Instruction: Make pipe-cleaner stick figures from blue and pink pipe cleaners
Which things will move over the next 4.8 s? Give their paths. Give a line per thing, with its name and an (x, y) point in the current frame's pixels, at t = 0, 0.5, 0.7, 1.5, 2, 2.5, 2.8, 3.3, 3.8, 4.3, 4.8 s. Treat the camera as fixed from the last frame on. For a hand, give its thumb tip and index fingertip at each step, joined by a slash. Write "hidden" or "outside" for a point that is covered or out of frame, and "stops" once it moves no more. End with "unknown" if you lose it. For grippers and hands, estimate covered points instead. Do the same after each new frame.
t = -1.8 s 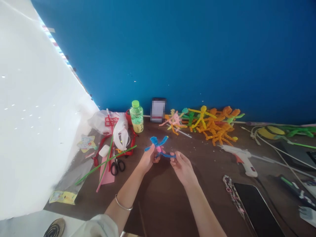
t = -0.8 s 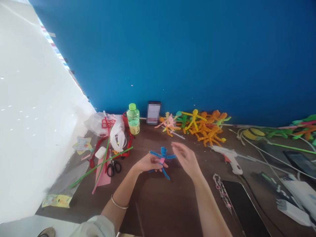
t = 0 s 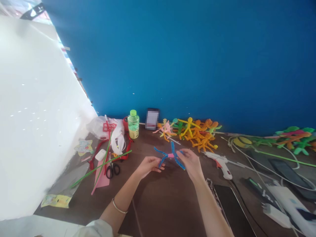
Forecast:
blue and pink pipe-cleaner figure: (170, 156) (169, 154) (169, 156) (171, 163) (183, 132) stops
green pipe cleaners: (103, 165) (103, 165) (103, 165) (103, 165) (103, 165) (103, 165) (103, 165) (103, 165) (104, 162) (98, 155) (97, 152)
left hand: (160, 161)/(162, 161) (156, 158)/(155, 154) (155, 157)/(153, 151) (145, 149)/(144, 148) (138, 146)/(140, 144) (141, 148)/(142, 144) (147, 152)/(148, 146) (146, 153)/(150, 148) (111, 158)/(108, 147) (104, 150)/(104, 146) unknown
right hand: (178, 152)/(180, 151) (177, 154)/(179, 153) (177, 156)/(178, 155) (179, 159)/(179, 157) (183, 127)/(184, 126) (187, 116)/(186, 116) (198, 134)/(191, 130) (154, 165)/(148, 159) (157, 161)/(153, 159) stops

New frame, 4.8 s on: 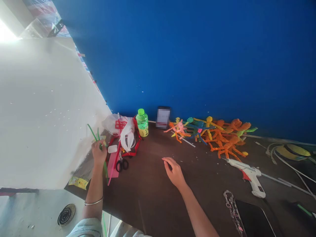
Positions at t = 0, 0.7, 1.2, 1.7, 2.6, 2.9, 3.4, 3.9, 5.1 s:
green pipe cleaners: (108, 147) (107, 143) (108, 149) (109, 155) stops
red pipe cleaner: (118, 150) (118, 150) (118, 133) (177, 158) (178, 159) (175, 160) (175, 157) (173, 156) (171, 152)
pink pipe cleaner: (118, 152) (118, 152) (118, 133) (176, 159) (179, 159) (177, 159) (175, 158) (173, 155) (171, 151)
right hand: (165, 162)/(161, 160) (166, 162)/(161, 160) (166, 162)/(162, 160) (173, 160)/(171, 159) (189, 157)/(190, 154) (190, 157)/(189, 155) (199, 156)/(199, 156) (199, 157)/(203, 154) (189, 158)/(191, 151)

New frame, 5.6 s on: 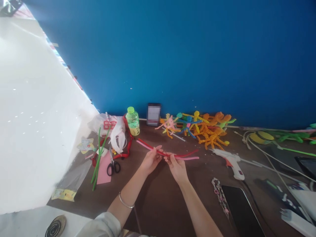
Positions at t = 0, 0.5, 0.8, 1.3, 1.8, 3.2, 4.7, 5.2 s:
red pipe cleaner: (165, 154) (161, 159) (160, 163) (158, 156) (158, 171) (154, 179) (155, 180) (153, 157)
pink pipe cleaner: (165, 156) (163, 159) (166, 156) (159, 154) (159, 171) (160, 179) (159, 182) (154, 156)
left hand: (155, 147)/(160, 146) (146, 142)/(151, 140) (149, 144)/(153, 142) (158, 150)/(163, 153) (167, 162)/(170, 169) (165, 160)/(167, 176) (170, 169)/(168, 173) (148, 144)/(149, 151)
right hand: (171, 155)/(168, 153) (172, 155)/(168, 161) (166, 158)/(164, 166) (161, 161)/(159, 165) (168, 157)/(166, 152) (166, 161)/(165, 161) (165, 160)/(164, 162) (158, 163)/(157, 167)

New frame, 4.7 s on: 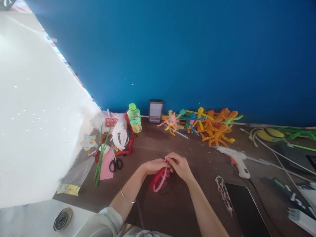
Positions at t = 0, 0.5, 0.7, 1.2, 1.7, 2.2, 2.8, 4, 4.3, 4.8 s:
red pipe cleaner: (157, 176) (155, 154) (154, 152) (156, 152) (155, 152) (156, 151) (155, 151) (152, 144) (152, 138) (160, 137)
pink pipe cleaner: (161, 178) (156, 153) (155, 150) (157, 151) (156, 151) (157, 150) (156, 150) (155, 143) (165, 145) (175, 143)
left hand: (173, 166)/(170, 170) (150, 142)/(151, 148) (147, 141)/(149, 147) (146, 142)/(145, 147) (145, 141)/(145, 147) (143, 141)/(143, 149) (141, 141)/(141, 149) (163, 149)/(165, 148) (159, 146)/(159, 145) (154, 144)/(153, 143)
right hand: (167, 157)/(166, 159) (161, 160)/(159, 164) (163, 157)/(162, 163) (164, 154)/(162, 158) (165, 154)/(163, 152) (167, 152)/(165, 151) (165, 152)/(163, 151) (169, 151)/(167, 150) (176, 150)/(176, 149) (185, 149)/(188, 150)

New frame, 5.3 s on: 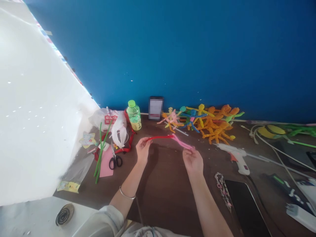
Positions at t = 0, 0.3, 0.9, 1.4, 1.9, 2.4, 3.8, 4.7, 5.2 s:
red pipe cleaner: (160, 137) (157, 130) (157, 139) (163, 142) (177, 149) (178, 148) (184, 149) (167, 153) (167, 154)
pink pipe cleaner: (182, 144) (182, 156) (172, 149) (171, 148) (162, 151) (161, 151) (146, 154) (159, 153) (157, 153)
left hand: (150, 141)/(148, 139) (150, 141)/(148, 139) (151, 141)/(148, 143) (156, 144)/(153, 146) (167, 154)/(169, 152) (166, 154)/(169, 152) (168, 155)/(169, 148) (163, 153)/(163, 157) (160, 154)/(158, 154)
right hand: (190, 147)/(194, 149) (189, 147)/(190, 144) (181, 148)/(180, 148) (181, 148)/(179, 147) (174, 152)/(171, 152) (173, 151)/(171, 148) (180, 148)/(178, 148) (167, 155)/(162, 153) (167, 156)/(163, 155)

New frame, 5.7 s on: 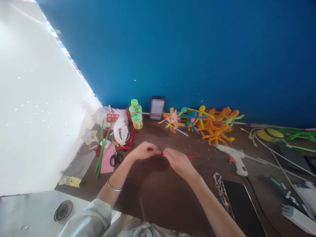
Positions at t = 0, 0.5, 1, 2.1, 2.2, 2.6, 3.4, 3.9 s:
red pipe cleaner: (187, 157) (186, 155) (165, 152) (185, 156) (186, 155) (187, 155) (187, 157) (166, 153)
pink pipe cleaner: (157, 151) (154, 151) (138, 151) (147, 165) (147, 164) (146, 166) (144, 168) (159, 152)

